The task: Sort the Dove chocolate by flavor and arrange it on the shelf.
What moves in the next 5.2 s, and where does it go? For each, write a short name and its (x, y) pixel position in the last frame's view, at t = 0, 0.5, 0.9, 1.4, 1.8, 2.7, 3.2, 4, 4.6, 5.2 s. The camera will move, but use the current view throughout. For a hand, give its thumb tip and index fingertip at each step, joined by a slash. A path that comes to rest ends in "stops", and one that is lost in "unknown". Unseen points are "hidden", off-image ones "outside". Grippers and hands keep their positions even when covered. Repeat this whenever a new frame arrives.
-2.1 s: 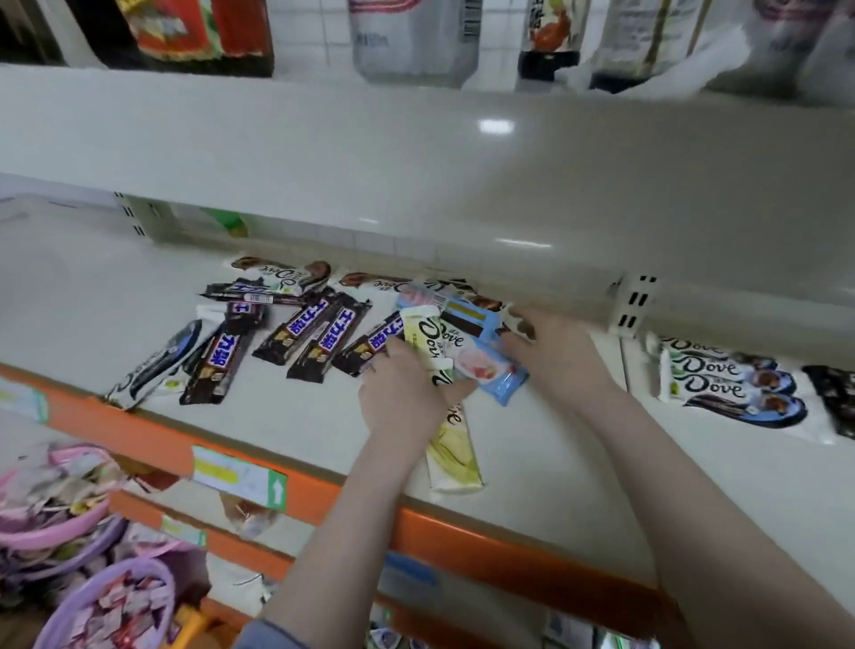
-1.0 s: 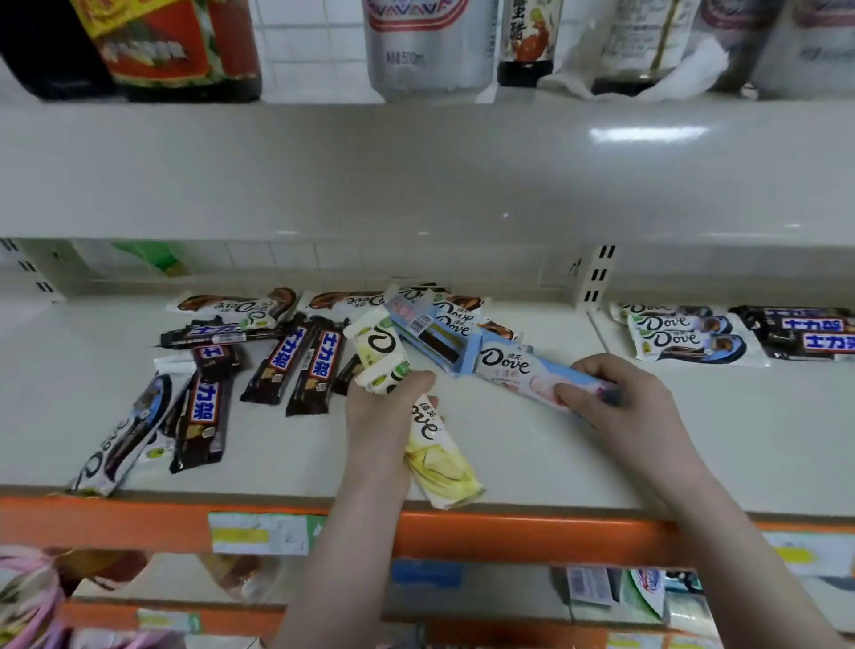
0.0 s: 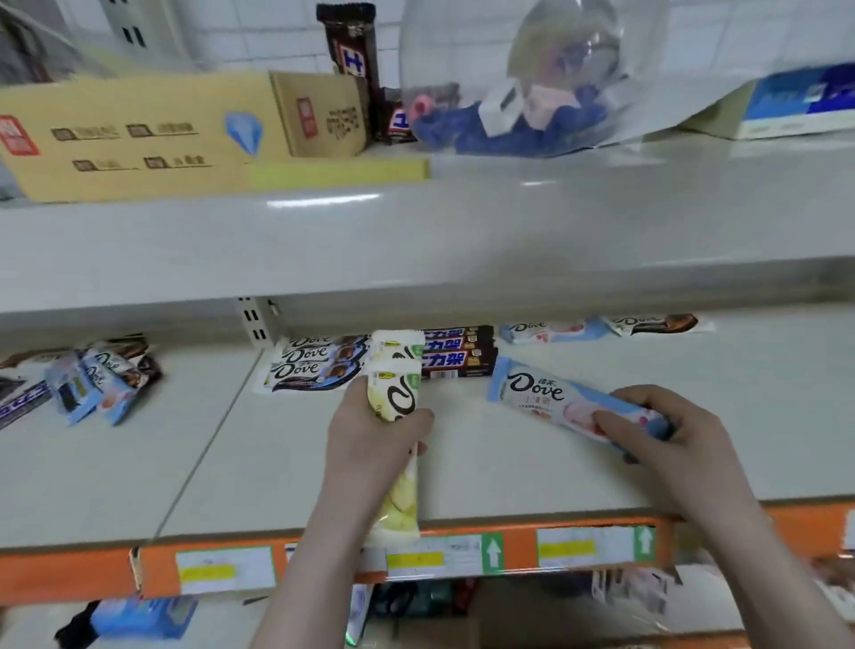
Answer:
light blue Dove bar: (577, 405) (622, 392) (596, 344) (554, 338) (551, 341) (565, 341) stops
yellow Dove bar: (397, 381) (466, 382) (483, 374) (475, 379) (481, 381) (501, 395) (621, 403) (774, 367) (748, 372) (724, 320)
yellow Dove bar: (395, 448) (512, 431) (573, 406) (563, 410) (555, 406) (550, 425) (729, 433) outside outside outside
left hand: (426, 417)/(406, 395) (507, 407)/(488, 387) (540, 385)/(515, 372) (530, 384)/(505, 371) (532, 386)/(506, 374) (544, 406)/(521, 382) (674, 432)/(663, 398) (801, 346)/(780, 338) (780, 355)/(748, 346) (727, 366)/(737, 363)
right hand: (598, 412)/(604, 406) (650, 397)/(651, 391) (621, 338)/(658, 355) (574, 340)/(576, 330) (578, 350)/(570, 329) (587, 331)/(576, 325) (688, 363)/(697, 357) outside (820, 393)/(795, 348) (787, 333)/(761, 317)

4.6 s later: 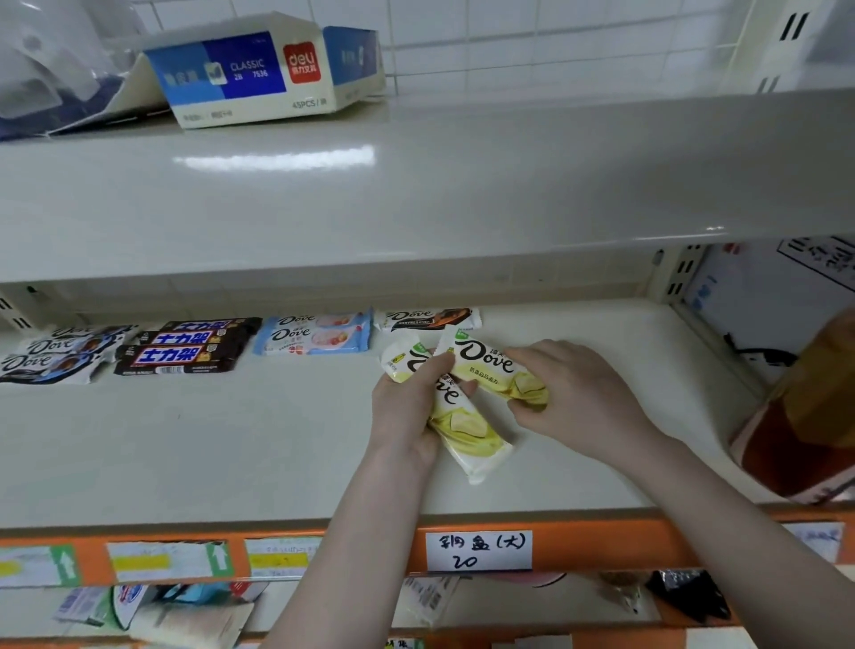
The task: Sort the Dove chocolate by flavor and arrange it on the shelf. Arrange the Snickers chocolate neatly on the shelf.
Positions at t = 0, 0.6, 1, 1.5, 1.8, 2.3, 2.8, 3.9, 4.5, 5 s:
yellow Dove bar: (501, 373) (529, 316) stops
yellow Dove bar: (448, 408) (424, 414) (417, 413) (412, 370) (453, 371) (522, 329) (522, 324) (474, 335) stops
left hand: (458, 362)/(451, 350) (428, 370)/(430, 368) (419, 371)/(420, 365) (399, 328)/(407, 315) (438, 349)/(431, 332) (438, 376)/(426, 354) (446, 387)/(429, 379) outside outside outside
right hand: (514, 402)/(506, 352) (552, 333)/(539, 315) (546, 324)/(526, 307) (488, 350)/(484, 335) (464, 405)/(469, 354) (548, 345)/(540, 319) (542, 337)/(537, 312) (35, 514)/(82, 450) outside outside

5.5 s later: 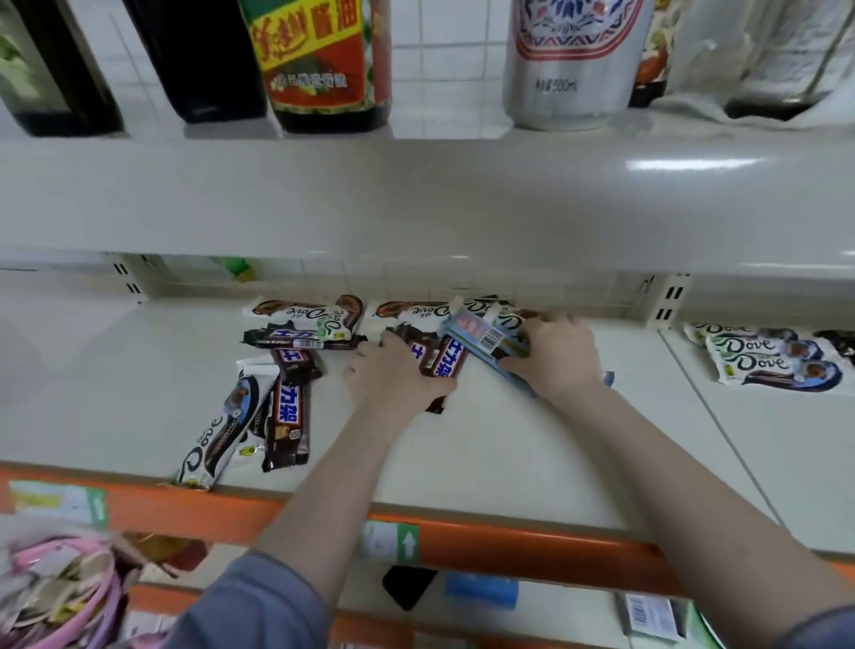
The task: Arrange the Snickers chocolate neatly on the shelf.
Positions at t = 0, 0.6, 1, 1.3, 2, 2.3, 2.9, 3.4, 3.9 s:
light blue Dove bar: (492, 348) (513, 355) (517, 381) (511, 381) (615, 400) (739, 444) outside outside outside
Snickers bar: (446, 367) (454, 377) (449, 382) (428, 386) (486, 394) (601, 431) outside outside outside
Snickers bar: (415, 356) (417, 363) (418, 370) (404, 385) (482, 437) (601, 491) outside outside outside
Snickers bar: hidden (378, 394) (375, 405) (394, 400) (449, 385) (561, 415) outside outside outside
left hand: (456, 382)/(389, 347) (463, 389)/(405, 346) (434, 398)/(411, 336) (424, 402)/(395, 370) (495, 394)/(483, 385) (633, 425)/(599, 417) outside outside outside
right hand: (503, 355)/(526, 341) (539, 376)/(539, 358) (516, 394)/(525, 376) (508, 409)/(523, 366) (633, 407)/(646, 397) (773, 469)/(788, 459) outside outside outside

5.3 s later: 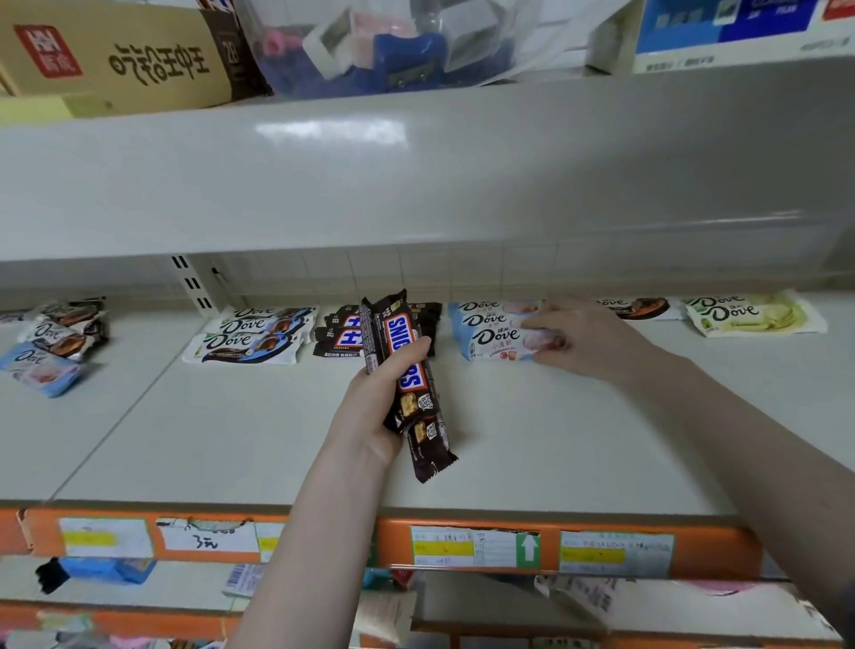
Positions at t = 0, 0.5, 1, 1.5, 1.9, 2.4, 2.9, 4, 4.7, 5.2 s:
light blue Dove bar: (516, 341) (513, 339) (552, 338) stops
Snickers bar: (406, 359) (413, 363) (423, 406) (321, 339) (306, 362) (336, 389) (306, 405) (360, 372) (387, 373) (363, 378)
Snickers bar: (419, 418) (425, 421) (397, 462) (249, 453) (239, 427) (256, 411) (259, 411) (263, 413) (273, 430) (271, 434)
Snickers bar: (375, 355) (378, 355) (378, 387) (212, 396) (183, 389) (199, 367) (202, 367) (232, 336) (241, 348) (242, 348)
left hand: (436, 345)/(429, 352) (417, 353)/(424, 354) (432, 398)/(426, 384) (253, 381)/(278, 395) (245, 390)/(254, 386) (266, 388)/(263, 357) (267, 366)/(271, 355) (285, 388)/(276, 346) (299, 398)/(291, 375) (297, 389)/(297, 368)
right hand: (538, 348)/(524, 332) (528, 340)/(518, 316) (418, 353)/(429, 331) (341, 302)/(345, 280) (343, 340)/(338, 323) (330, 418)/(326, 360) (282, 401)/(284, 366) (348, 392)/(353, 370) (386, 369)/(408, 340) (373, 375)/(397, 345)

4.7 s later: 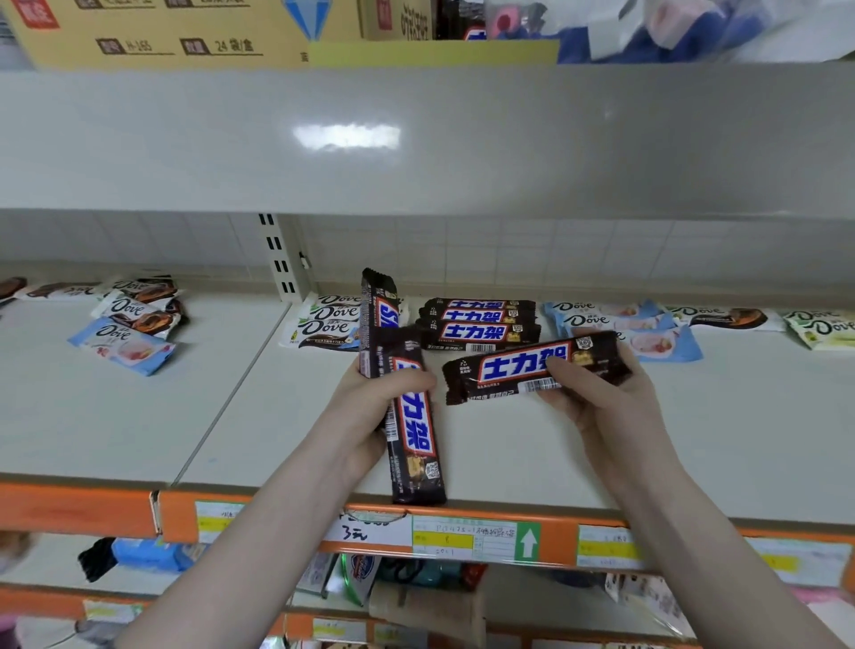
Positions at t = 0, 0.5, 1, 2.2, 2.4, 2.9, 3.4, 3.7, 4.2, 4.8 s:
Snickers bar: (534, 368) (509, 371) (484, 381) (475, 352) stops
Snickers bar: (413, 420) (414, 424) (397, 422) (405, 418) (409, 417) (423, 414) (447, 413) (471, 385) (473, 368) (480, 369)
Snickers bar: (379, 335) (383, 334) (358, 344) (338, 360) (336, 363) (328, 387) (331, 385) (330, 388) (355, 392) (427, 395)
left hand: (440, 389)/(428, 365) (445, 379)/(435, 358) (424, 380)/(413, 368) (395, 372)/(395, 369) (393, 367)/(395, 364) (402, 378)/(396, 361) (403, 397)/(391, 376) (365, 368)/(370, 374) (352, 353)/(384, 386) (445, 428)/(437, 386)
right hand: (553, 363)/(561, 336) (537, 369)/(558, 340) (496, 419)/(485, 356) (496, 370)/(491, 337) (492, 354)/(493, 324) (429, 482)/(420, 411) (468, 442)/(472, 387) (496, 408)/(495, 363) (492, 391)/(491, 353) (472, 381)/(456, 335)

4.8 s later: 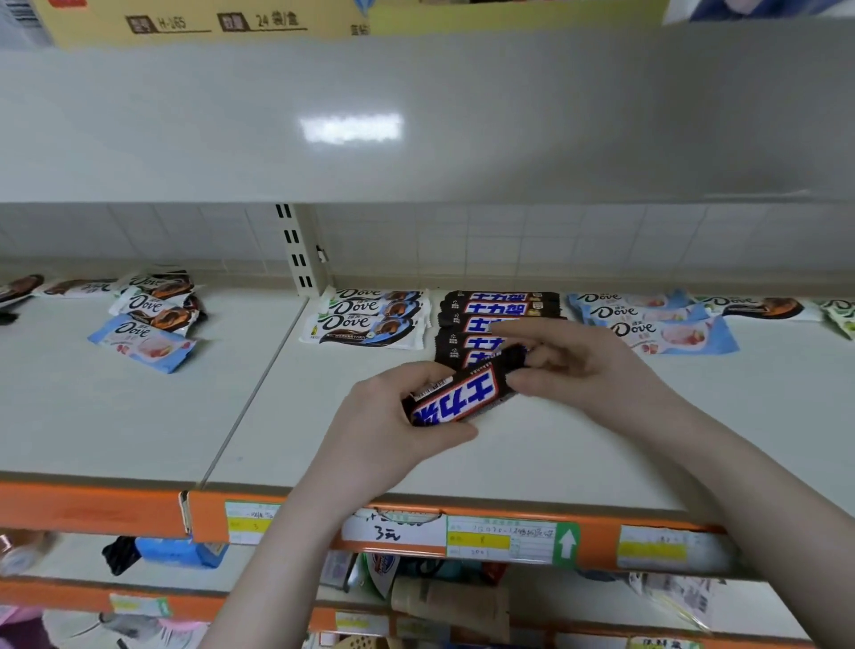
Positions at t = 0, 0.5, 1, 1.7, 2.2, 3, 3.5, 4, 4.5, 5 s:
light blue Dove bar: (142, 344) (142, 344) (142, 344) (142, 344) (142, 344) (142, 344) (142, 344) (158, 351) (148, 372) (75, 378)
Snickers bar: (462, 392) (478, 379) (493, 410) (507, 384) stops
white and brown Dove bars: (158, 305) (158, 305) (158, 305) (158, 305) (158, 305) (158, 305) (158, 305) (166, 308) (110, 314) outside
left hand: (478, 426)/(468, 382) (487, 389)/(482, 374) (464, 412)/(455, 394) (477, 385)/(473, 353) (324, 461)/(281, 423) outside (96, 314)/(88, 270) (153, 326)/(172, 286) (139, 330)/(121, 321) (7, 340)/(6, 331)
right hand: (507, 377)/(490, 329) (512, 339)/(516, 293) (551, 405)/(539, 381) (558, 379)/(559, 359) (432, 437)/(450, 396) (60, 375)/(96, 343) (117, 357)/(165, 299) (139, 367)/(171, 333) (123, 395)/(151, 367) (50, 389)/(48, 390)

